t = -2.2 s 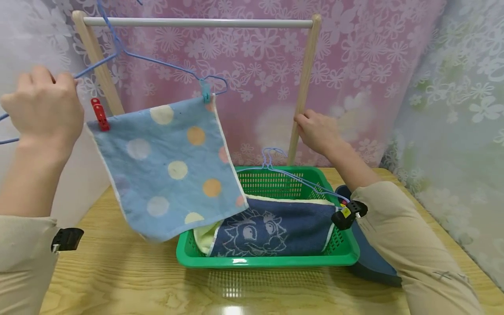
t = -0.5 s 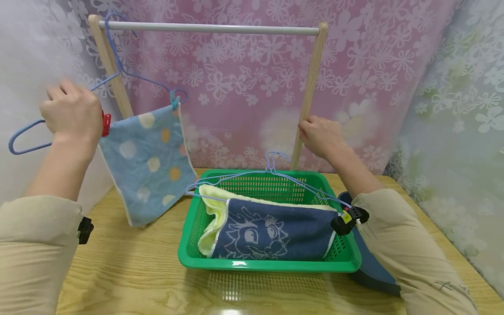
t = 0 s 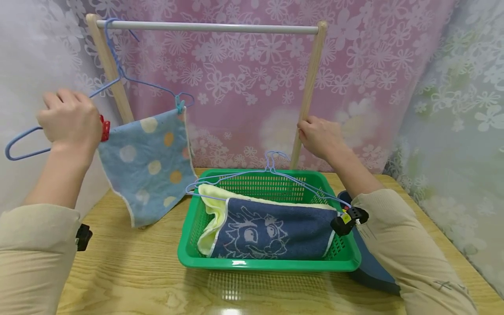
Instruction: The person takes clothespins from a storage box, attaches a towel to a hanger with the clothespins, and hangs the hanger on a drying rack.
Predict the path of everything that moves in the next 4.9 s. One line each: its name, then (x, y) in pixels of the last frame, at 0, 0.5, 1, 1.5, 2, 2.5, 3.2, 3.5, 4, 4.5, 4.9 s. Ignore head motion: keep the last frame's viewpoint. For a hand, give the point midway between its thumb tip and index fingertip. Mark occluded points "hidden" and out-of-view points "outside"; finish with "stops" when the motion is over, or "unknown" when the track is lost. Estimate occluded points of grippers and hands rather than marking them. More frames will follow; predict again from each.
left hand: (81, 106) (123, 95) (192, 122) (235, 150) (251, 169) (244, 174) (231, 179) (228, 180) (229, 180) (220, 177) (220, 169)
right hand: (304, 131) (312, 134) (324, 158) (341, 197) (346, 232) (349, 237) stops

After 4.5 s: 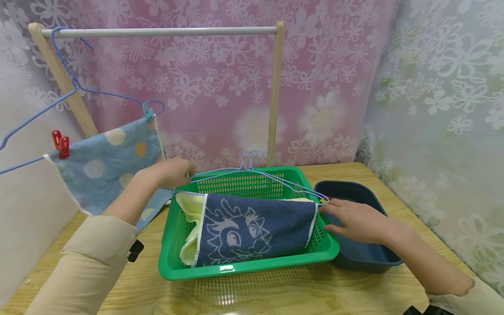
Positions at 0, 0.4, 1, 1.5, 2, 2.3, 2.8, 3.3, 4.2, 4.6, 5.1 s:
blue wire hanger: (244, 168) (243, 161) (243, 136) (232, 119) (215, 94) (201, 75) (197, 72) (199, 71) (203, 76) (204, 79) (205, 80)
navy dragon towel: (255, 229) (255, 229) (253, 224) (253, 215) (246, 205) (239, 190) stops
left hand: (196, 182) (196, 174) (184, 153) (169, 144) (144, 127) (130, 114) (125, 112) (126, 111) (130, 113) stops
right hand: (327, 222) (326, 221) (325, 218) (325, 218) (324, 218) (326, 217) (338, 187) (342, 185) (334, 196) stops

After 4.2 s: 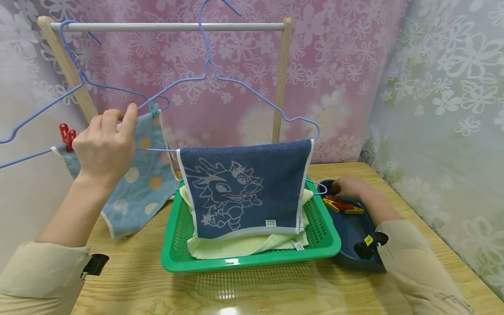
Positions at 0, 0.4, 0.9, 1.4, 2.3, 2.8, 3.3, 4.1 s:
navy dragon towel: (245, 189) (244, 189) (243, 190) (244, 190) (244, 192) (246, 192) (247, 186) (252, 179)
red clothespin: (334, 199) (334, 199) (334, 198) (326, 183) (334, 154) (340, 145) (333, 138) (325, 125)
left hand: (137, 110) (135, 112) (137, 113) (137, 113) (140, 113) (142, 112) (141, 112) (141, 122)
right hand: (338, 196) (338, 200) (339, 199) (339, 182) (339, 155) (341, 147) (338, 140) (334, 129)

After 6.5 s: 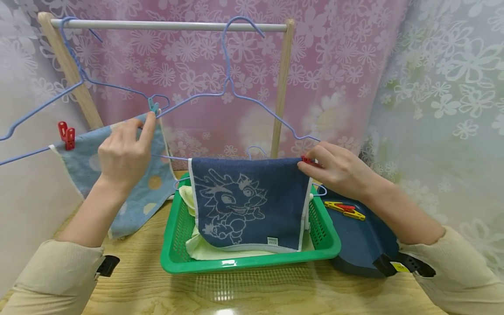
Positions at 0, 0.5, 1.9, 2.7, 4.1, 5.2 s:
right hand: (308, 167) (308, 161) (347, 175) (350, 188) (335, 207) (335, 180)

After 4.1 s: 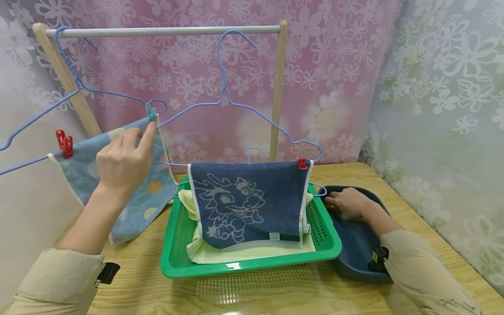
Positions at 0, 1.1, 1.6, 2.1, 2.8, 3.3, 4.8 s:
yellow clothespin: hidden hidden (334, 164) (336, 154) (337, 143) (309, 143) (213, 179)
right hand: (335, 207) (334, 179) (343, 164) (342, 156) (350, 147) (325, 149) (214, 179)

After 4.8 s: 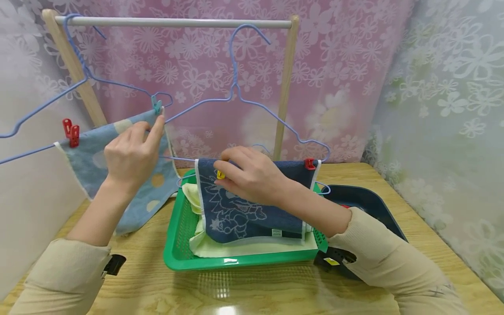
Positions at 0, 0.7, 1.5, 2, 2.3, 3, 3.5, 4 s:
blue wire hanger: (235, 96) (234, 97) (229, 94) (228, 90) (223, 83) (191, 76) (172, 68) (153, 58)
navy dragon towel: (254, 208) (253, 208) (253, 205) (251, 203) (249, 198) (227, 186) (213, 181) (204, 175)
red clothespin: (310, 164) (309, 165) (311, 161) (308, 156) (306, 147) (272, 134) (258, 124) (250, 117)
yellow clothespin: (221, 174) hidden hidden (204, 151) (201, 148) (174, 143) (159, 138) (143, 133)
left hand: (166, 122) (165, 122) (162, 122) (161, 120) (152, 116) (118, 113) (98, 108) (70, 103)
right hand: (222, 174) (214, 166) (206, 161) (205, 160) (211, 154) (297, 127) (295, 121) (285, 123)

